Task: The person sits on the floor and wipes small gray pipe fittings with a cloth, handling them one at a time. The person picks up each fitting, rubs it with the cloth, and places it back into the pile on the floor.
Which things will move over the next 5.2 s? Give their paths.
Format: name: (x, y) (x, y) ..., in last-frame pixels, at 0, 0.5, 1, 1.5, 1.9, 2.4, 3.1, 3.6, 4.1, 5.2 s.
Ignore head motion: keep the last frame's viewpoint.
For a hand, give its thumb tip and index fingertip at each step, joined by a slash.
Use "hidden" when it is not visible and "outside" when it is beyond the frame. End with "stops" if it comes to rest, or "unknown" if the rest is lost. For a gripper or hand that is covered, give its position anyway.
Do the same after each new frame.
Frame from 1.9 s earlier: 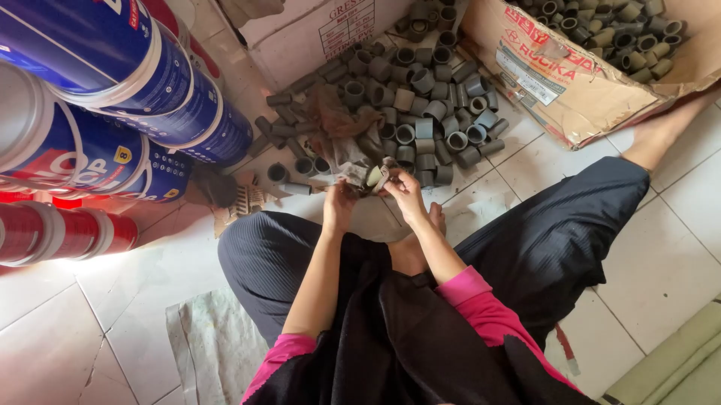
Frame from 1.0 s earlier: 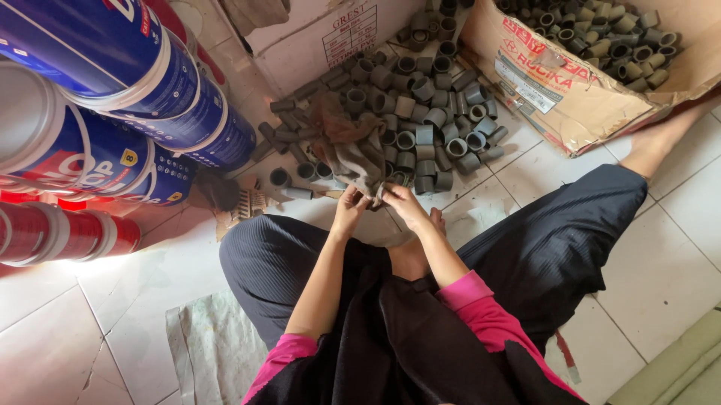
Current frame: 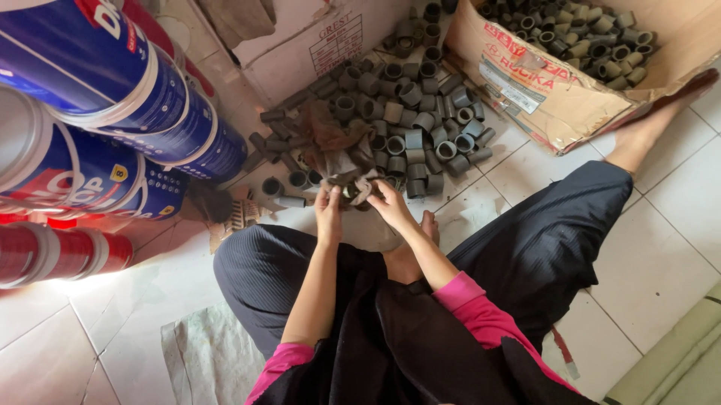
yellowish-gray pipe fitting: (350, 191) (349, 184) (467, 106) hidden hidden hidden hidden hidden hidden hidden
light gray pipe coupling: hidden hidden hidden hidden hidden hidden (415, 127) (447, 138) (465, 135) (465, 135)
left hand: (337, 184)/(340, 181) (341, 189)/(341, 190) (316, 186)/(311, 167) (329, 183)/(329, 172) (334, 178)/(332, 164) (335, 179)/(335, 165) (342, 177)/(340, 174) (346, 185)/(345, 180) (347, 189)/(346, 179) (345, 185)/(346, 186)
right hand: (364, 195)/(365, 183) (347, 190)/(344, 176) (467, 111)/(482, 100) (463, 60)/(464, 48) (381, 109)/(377, 104) (444, 116)/(448, 107) (413, 130)/(426, 119) (441, 152)/(458, 132) (437, 172)/(429, 157) (432, 184)/(434, 171)

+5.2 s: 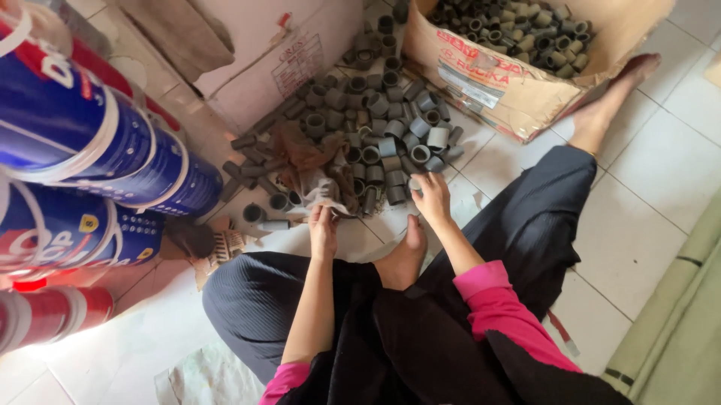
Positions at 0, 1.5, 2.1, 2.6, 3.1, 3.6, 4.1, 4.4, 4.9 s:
yellowish-gray pipe fitting: (415, 185) (337, 206) (336, 204) (319, 202) (321, 201) (328, 205) (332, 204) (329, 198) (327, 196)
left hand: (328, 203)/(330, 204) (327, 204)/(334, 213) (324, 205)/(330, 207) (310, 201)/(316, 198) (324, 207)/(330, 210) (329, 206)/(333, 213) (326, 205)/(332, 201) (320, 203)/(326, 197) (317, 201)/(326, 198)
right hand: (414, 190)/(414, 178) (340, 210)/(332, 202) (337, 212)/(334, 197) (326, 168)/(332, 163) (318, 190)/(324, 188) (328, 199)/(327, 194) (336, 193)/(332, 188) (350, 186)/(350, 181) (347, 196)/(345, 193)

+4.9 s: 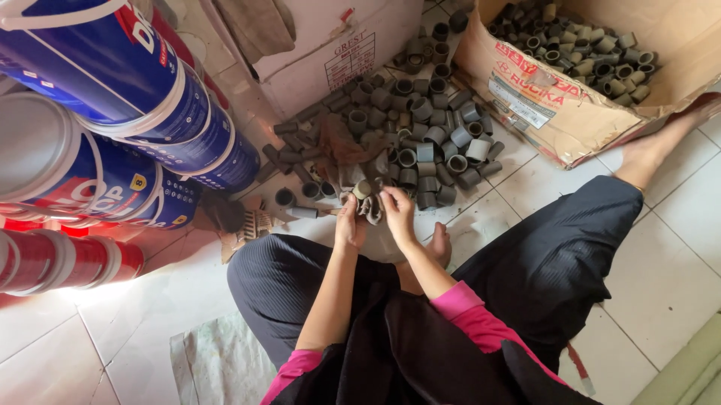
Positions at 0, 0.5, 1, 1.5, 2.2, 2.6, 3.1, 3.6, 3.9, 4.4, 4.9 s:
yellowish-gray pipe fitting: (363, 189) (368, 192) (362, 198) (364, 197) (362, 195) (361, 191) (354, 203) (358, 205) (366, 200) (360, 193) (365, 196)
left hand: (352, 193)/(361, 191) (367, 202)/(368, 203) (355, 197)/(361, 201) (362, 199)/(368, 204) (361, 199)/(364, 199) (353, 198)/(357, 202) (341, 192)/(347, 196) (368, 200)/(362, 200) (365, 196)/(358, 199) (353, 194)/(360, 193) (359, 197)/(362, 201)
right hand: (383, 192)/(382, 189) (371, 192)/(364, 180) (369, 207)/(358, 199) (367, 190)/(371, 189) (373, 190)/(369, 176) (378, 188)/(381, 189) (372, 189)/(379, 188) (364, 194)/(370, 188) (377, 204)/(371, 189) (364, 198)/(370, 179) (367, 202)/(372, 191)

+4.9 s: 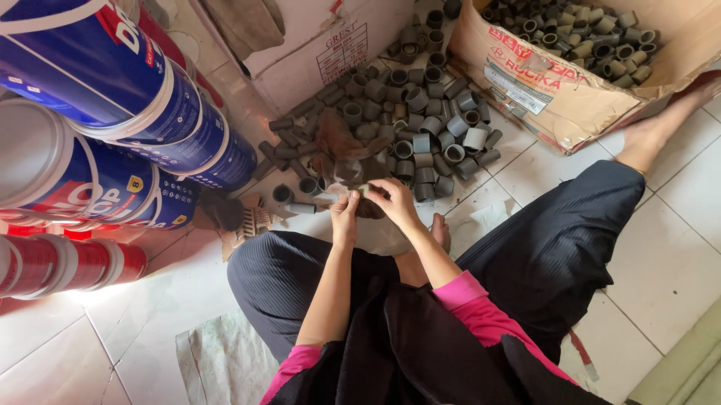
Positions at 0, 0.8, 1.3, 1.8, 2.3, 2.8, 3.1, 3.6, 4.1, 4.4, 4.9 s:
brown-gray wiping cloth: (346, 152) (348, 152) (343, 166) (344, 170) (345, 172) (352, 173) (352, 176) (353, 180) (356, 180) (359, 181) (347, 180)
yellowish-gray pipe fitting: (362, 189) (359, 192) (347, 192) (355, 186) (359, 186) (372, 184) (373, 188) (356, 188) (364, 192) (372, 192) (452, 156)
left hand: (356, 190)/(359, 194) (344, 186)/(353, 187) (340, 183)/(348, 183) (354, 188)/(355, 194) (357, 187)/(365, 185) (373, 203)/(373, 199) (372, 200)/(373, 202) (352, 187)/(351, 197) (351, 189)/(364, 189) (369, 189)/(372, 198) (329, 184)/(337, 179)
right hand: (363, 195)/(368, 183) (382, 167)/(379, 159) (359, 169)/(352, 153) (359, 177)/(362, 172) (360, 186)/(363, 181) (377, 171)/(374, 170) (378, 171)/(372, 176) (362, 176)/(375, 167) (362, 196)/(362, 183) (365, 188)/(375, 191) (446, 162)/(466, 143)

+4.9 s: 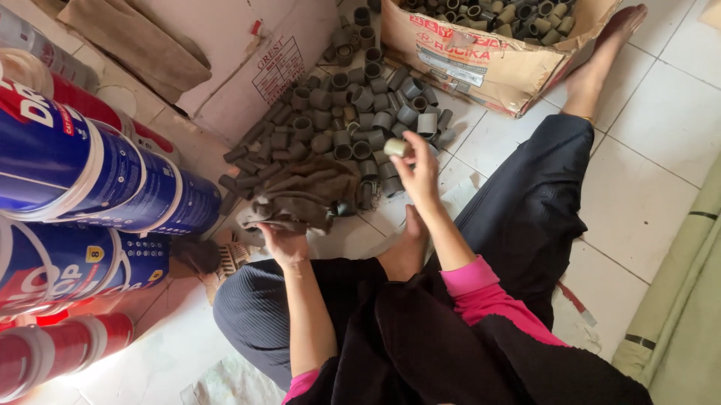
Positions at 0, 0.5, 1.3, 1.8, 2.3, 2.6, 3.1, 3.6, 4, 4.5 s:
brown-gray wiping cloth: (300, 197) (304, 201) (302, 197) (265, 174) (284, 181) (278, 177) (287, 181) (300, 201) stops
yellowish-gray pipe fitting: (395, 147) (409, 176) hidden hidden hidden hidden hidden hidden hidden hidden
small gray pipe fitting: hidden hidden hidden hidden hidden hidden (408, 158) (404, 167) (360, 208) (354, 212)
left hand: (282, 205)/(289, 198) (264, 215)/(275, 193) (267, 205)/(274, 192) (233, 183)/(235, 167) (280, 190)/(284, 186) (278, 180)/(281, 175) (300, 185)/(305, 179) (341, 218)/(341, 224) (353, 218)/(352, 229) (345, 211)/(350, 224)
right hand: (391, 155)/(405, 132) (410, 176)/(412, 163) (377, 162)/(377, 132) (315, 179)/(300, 138) (338, 106)/(330, 99) (339, 106)/(333, 93) (407, 163)/(407, 149) (405, 176)/(405, 158) (364, 217)/(358, 200) (354, 221)/(352, 205)

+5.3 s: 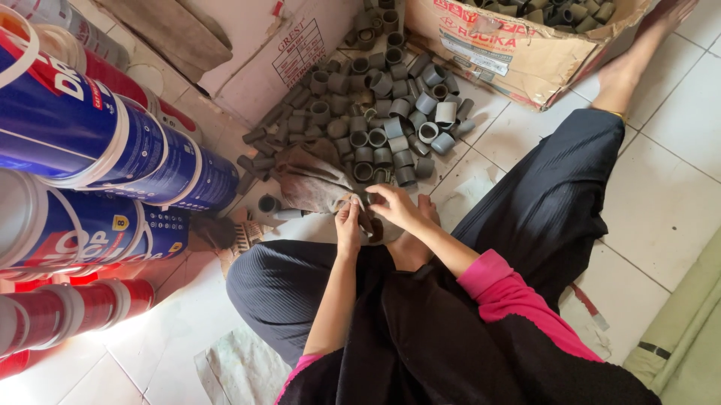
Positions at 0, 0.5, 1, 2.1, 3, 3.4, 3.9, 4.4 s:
small gray pipe fitting: (366, 199) (365, 196) (366, 200) (351, 195) (350, 188) (341, 201) (343, 194) (346, 195)
left hand: (354, 199)/(360, 213) (353, 198)/(360, 212) (354, 200)/(359, 212) (339, 193)/(349, 201) (352, 197)/(353, 197) (331, 194)/(344, 197) (343, 197)/(349, 200) (345, 196)/(350, 192)
right hand: (369, 207)/(365, 189) (364, 206)/(367, 184) (373, 204)/(365, 192) (347, 205)/(347, 183) (348, 185)/(352, 179) (345, 206)/(343, 197) (350, 190)/(348, 183) (346, 198)/(347, 181)

